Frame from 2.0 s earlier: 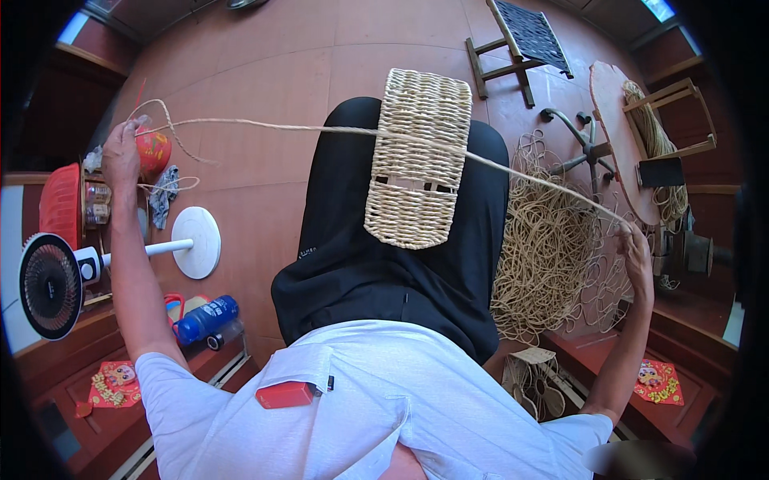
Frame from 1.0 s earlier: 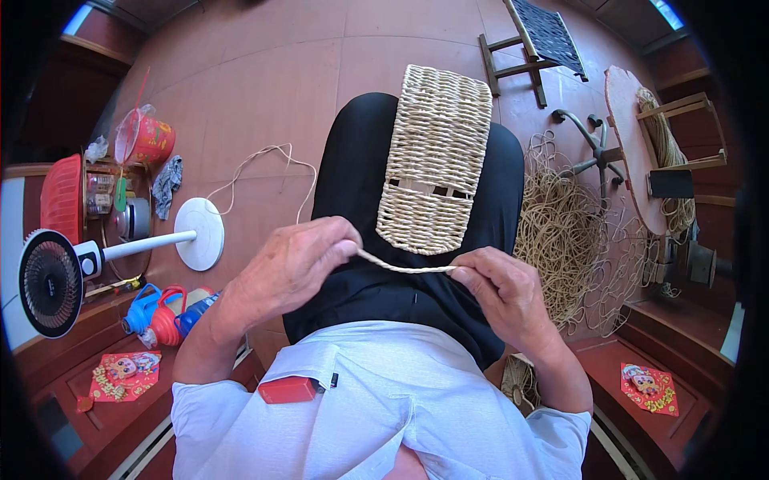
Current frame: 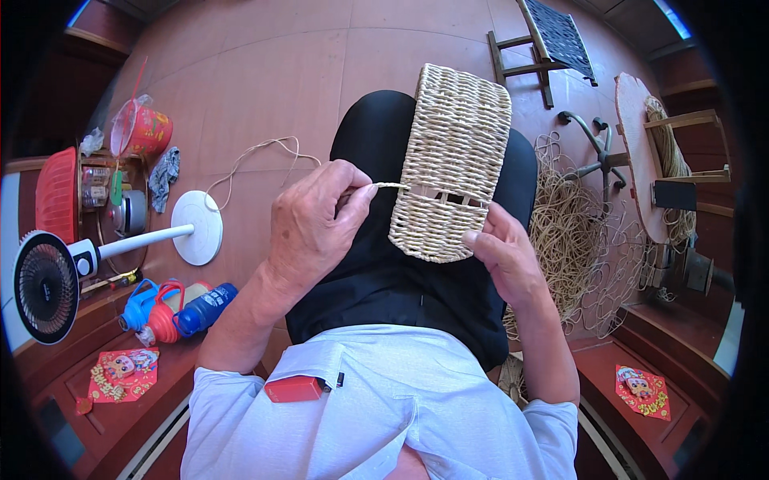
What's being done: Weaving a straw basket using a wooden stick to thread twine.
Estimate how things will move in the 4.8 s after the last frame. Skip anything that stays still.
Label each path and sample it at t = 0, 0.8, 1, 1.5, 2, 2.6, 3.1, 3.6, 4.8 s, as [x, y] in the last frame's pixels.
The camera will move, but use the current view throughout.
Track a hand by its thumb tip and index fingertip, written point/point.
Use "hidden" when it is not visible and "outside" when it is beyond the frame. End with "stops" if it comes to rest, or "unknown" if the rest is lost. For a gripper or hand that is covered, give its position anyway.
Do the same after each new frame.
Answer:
long strand of straw twine: [384, 185] [381, 192] [384, 189] [404, 187] [431, 195] [353, 181] [362, 190] [348, 192] [355, 192]
left hand: [366, 186]/[358, 185] [389, 189]/[380, 189] [386, 185]/[379, 186] [397, 188]/[399, 180] [425, 198]/[425, 190] [441, 199]/[459, 183] [440, 198]/[468, 182] [429, 198]/[458, 177] [461, 210]/[465, 199]
right hand: [468, 233]/[460, 195] [444, 226]/[428, 192] [445, 227]/[426, 188] [443, 220]/[431, 183] [443, 222]/[430, 187] [473, 231]/[464, 184] [464, 225]/[446, 184] [462, 220]/[448, 183] [461, 233]/[450, 179]

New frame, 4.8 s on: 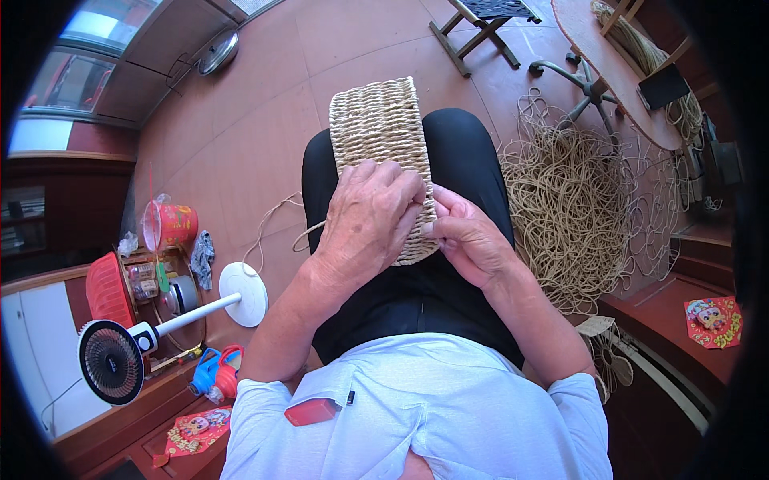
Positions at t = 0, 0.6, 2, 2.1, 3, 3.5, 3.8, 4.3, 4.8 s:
long strand of straw twine: [312, 228] [306, 234] [419, 200] [420, 199] [301, 238] [303, 241] [303, 241] [300, 238] [316, 230]
left hand: [416, 208]/[414, 197] [399, 214]/[396, 208] [397, 208]/[391, 197] [393, 209]/[389, 201] [385, 207]/[383, 199] [384, 209]/[382, 201] [384, 209]/[382, 201] [384, 200]/[382, 194] [406, 215]/[408, 203]
right hand: [427, 228]/[407, 182] [433, 241]/[410, 187] [449, 193]/[455, 195] [450, 194]/[456, 196] [449, 194]/[446, 184] [448, 190]/[454, 169] [443, 201]/[451, 172] [435, 200]/[434, 168] [433, 198]/[433, 164]

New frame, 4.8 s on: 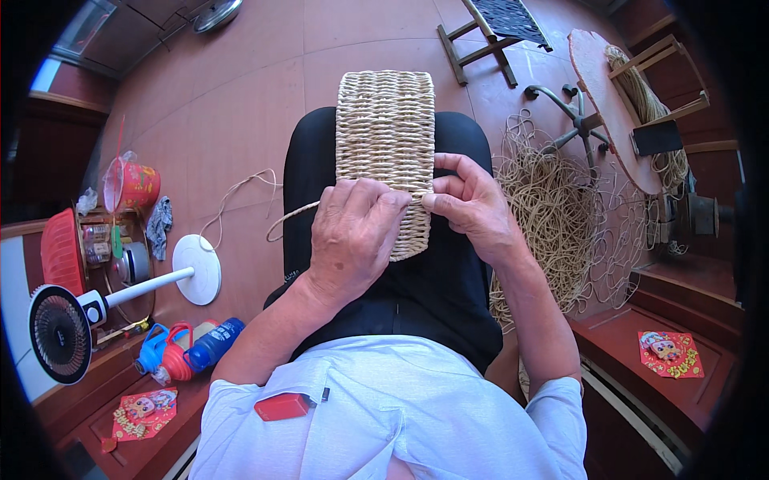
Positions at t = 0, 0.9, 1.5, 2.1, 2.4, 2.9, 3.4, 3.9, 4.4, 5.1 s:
long strand of straw twine: [298, 211] [301, 222] [303, 225] [312, 220] [304, 228] [411, 203] [295, 235] [296, 234] [293, 238] [314, 220]
left hand: [397, 211]/[403, 199] [400, 204]/[404, 199] [405, 209]/[405, 203] [411, 202]/[417, 193] [412, 200]/[420, 179] [377, 189]/[393, 174] [392, 204]/[397, 197] [386, 205]/[391, 201] [384, 200]/[388, 194] [391, 240]/[416, 208]
right hand: [427, 198]/[428, 163] [425, 205]/[420, 163] [428, 206]/[417, 166] [425, 204]/[419, 168] [423, 206]/[417, 174] [424, 204]/[417, 174] [425, 204]/[420, 172] stops

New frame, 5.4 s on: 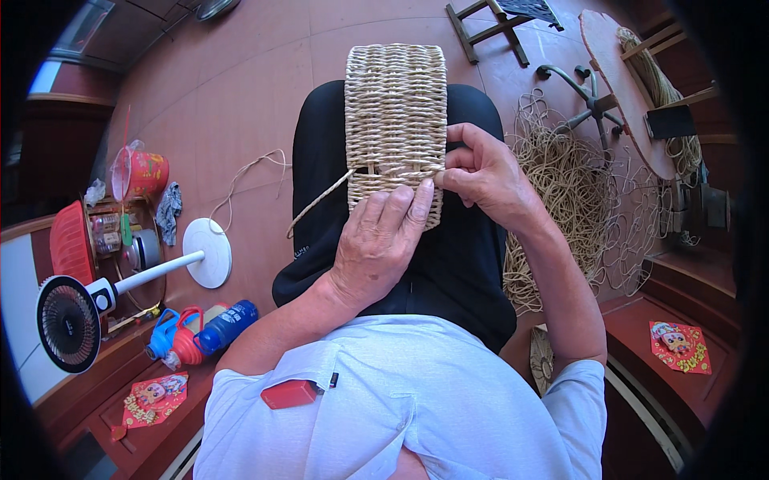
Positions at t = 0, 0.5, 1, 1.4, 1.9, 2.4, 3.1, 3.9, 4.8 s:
long strand of straw twine: [324, 196] [323, 194] [323, 195] [303, 213] [307, 207] [279, 180] [343, 176] stops
left hand: [405, 219]/[428, 180] [411, 220]/[423, 177] [416, 215]/[424, 178] [396, 186]/[399, 168] [399, 178]/[396, 174] [354, 170]/[346, 156] [330, 179]/[338, 175] [329, 178]/[336, 176] [326, 173]/[333, 171]
right hand: [438, 173]/[435, 143] [436, 171]/[434, 143] [438, 172]/[434, 146] [439, 173]/[434, 147] [427, 172]/[428, 147] [418, 170]/[425, 152] [420, 177]/[442, 133] [421, 180]/[435, 171] [423, 184]/[424, 173]

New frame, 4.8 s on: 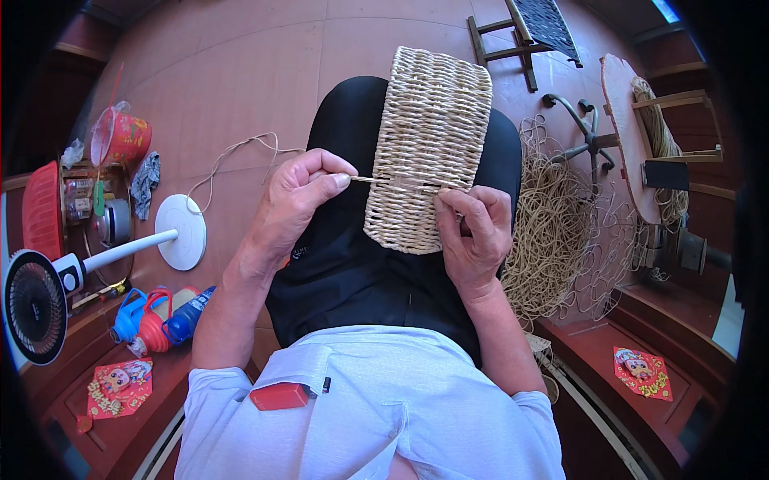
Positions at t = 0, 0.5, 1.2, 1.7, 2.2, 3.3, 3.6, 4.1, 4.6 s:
long strand of straw twine: [361, 179] [361, 180] [360, 179] [359, 179] hidden [344, 170] [325, 165] [332, 139] [342, 119]
right hand: [440, 201]/[446, 192] [439, 216]/[440, 193] [438, 208]/[439, 191] [438, 215]/[432, 194] [436, 221]/[418, 191] [380, 179]/[406, 163] [381, 180]/[406, 168] [395, 188]/[412, 180] [405, 191]/[412, 186]

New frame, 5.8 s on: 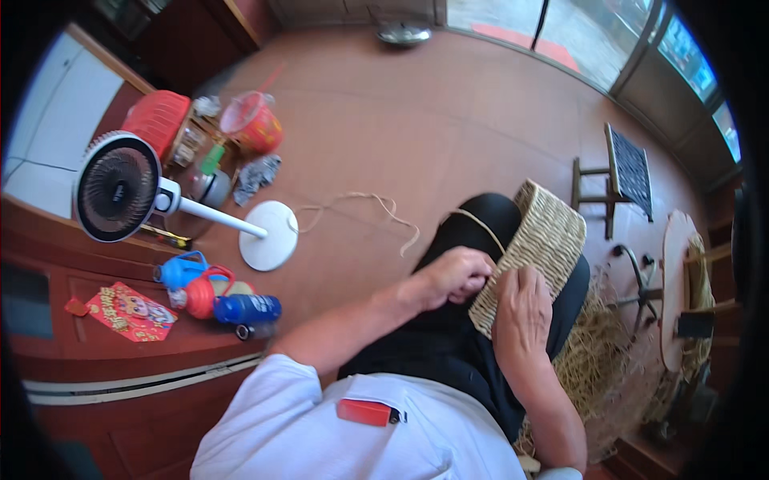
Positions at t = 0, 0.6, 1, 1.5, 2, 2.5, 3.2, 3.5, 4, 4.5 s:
long strand of straw twine: [477, 221] [476, 222] [474, 221] [475, 228] [486, 269] [498, 299] [514, 379] [505, 373] [508, 377] [498, 264]
left hand: [487, 266]/[492, 275] [488, 260]/[490, 273] [490, 265]/[500, 274] [488, 260]/[496, 269] [515, 312]/[529, 298] [394, 195]/[423, 200] [483, 311]/[490, 310] [474, 281]/[477, 274] [504, 303]/[506, 292] [473, 268]/[474, 266]
right hand: [503, 293]/[505, 286] [489, 286]/[491, 280] [502, 288]/[499, 269] [500, 287]/[502, 272] [572, 335]/[580, 321] [654, 392]/[656, 393] unknown

